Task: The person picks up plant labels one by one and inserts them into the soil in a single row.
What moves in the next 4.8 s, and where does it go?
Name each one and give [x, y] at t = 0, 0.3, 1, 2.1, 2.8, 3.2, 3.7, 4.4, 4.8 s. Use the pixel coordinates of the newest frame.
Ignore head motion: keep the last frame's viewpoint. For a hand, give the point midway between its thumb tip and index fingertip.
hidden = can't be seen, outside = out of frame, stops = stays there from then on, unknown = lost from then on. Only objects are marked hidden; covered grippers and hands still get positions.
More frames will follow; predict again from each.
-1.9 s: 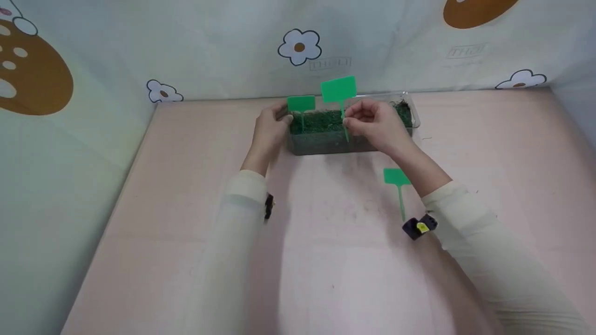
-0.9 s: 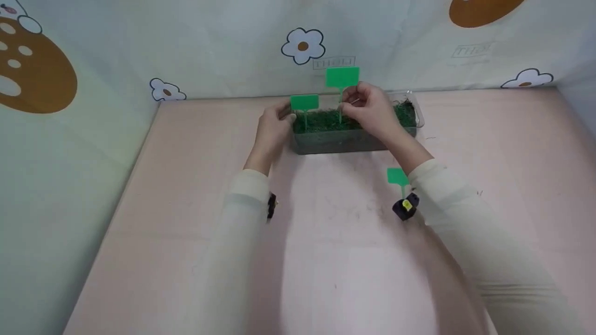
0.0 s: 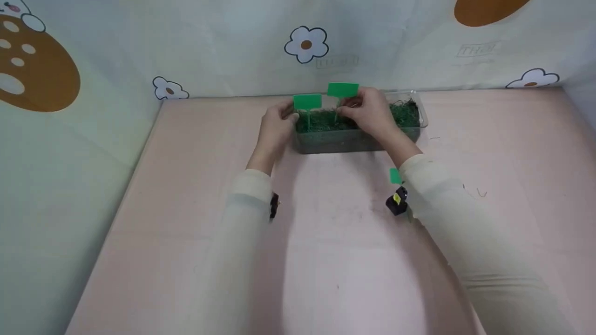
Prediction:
right hand: [333, 108] [334, 109] [335, 111] [337, 115] [336, 114] [337, 120] [338, 119] [341, 116] [349, 112]

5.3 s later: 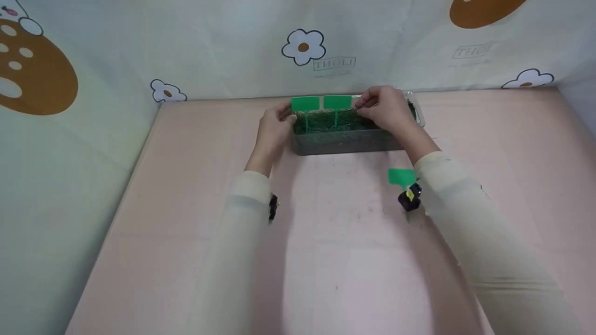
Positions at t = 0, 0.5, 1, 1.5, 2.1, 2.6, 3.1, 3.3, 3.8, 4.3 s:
right hand: [354, 111] [359, 109] [365, 109] [371, 109] [379, 110] [390, 117] [395, 133] [393, 146] [396, 178] [403, 200]

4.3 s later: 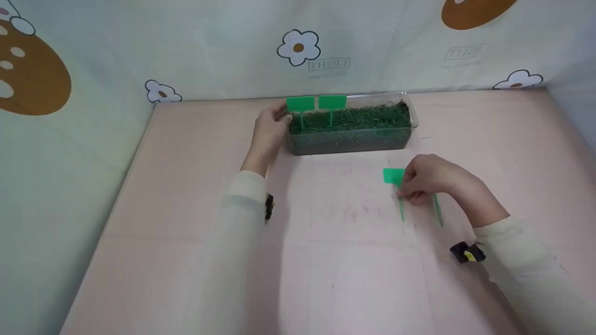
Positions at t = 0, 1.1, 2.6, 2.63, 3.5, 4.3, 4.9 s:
green T-shaped plant label: [396, 179] [385, 178] [370, 195] [371, 196] [368, 174] [365, 157] [365, 143]
right hand: [397, 198] [400, 204] [402, 205] [401, 205] [389, 193] [383, 179] [380, 168]

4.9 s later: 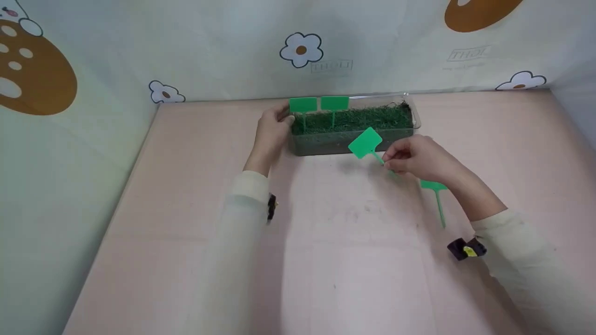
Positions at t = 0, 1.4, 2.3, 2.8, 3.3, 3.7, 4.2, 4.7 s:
green T-shaped plant label: [367, 144] [367, 99] [372, 83] [367, 93] [365, 97] [364, 102] stops
right hand: [382, 169] [372, 127] [366, 108] [360, 112] [361, 116] [362, 120] stops

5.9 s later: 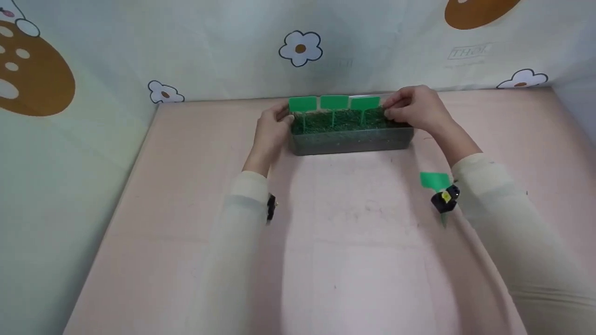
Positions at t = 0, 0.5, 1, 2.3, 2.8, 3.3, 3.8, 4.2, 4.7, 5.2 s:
right hand: [381, 113] [390, 113] [393, 115] [418, 142] [424, 163] [436, 186] [440, 205] [441, 210] [441, 212] [447, 212]

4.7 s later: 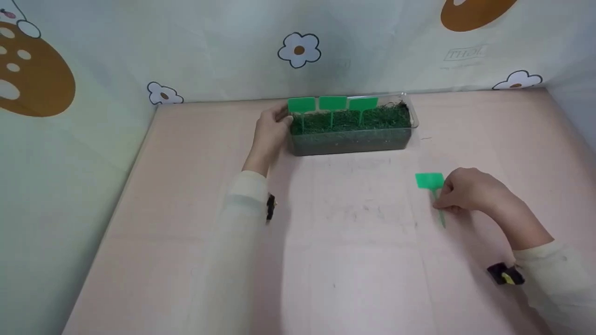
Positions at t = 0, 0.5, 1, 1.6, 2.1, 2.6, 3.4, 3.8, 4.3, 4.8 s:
green T-shaped plant label: [430, 183] [429, 183] [423, 185] [420, 187] [419, 188] [421, 184] [425, 158] [428, 143] [442, 121] [441, 96]
right hand: [438, 211] [444, 211] [440, 212] [444, 214] [445, 213] [443, 207] [432, 185] [434, 171] [432, 149] [424, 123]

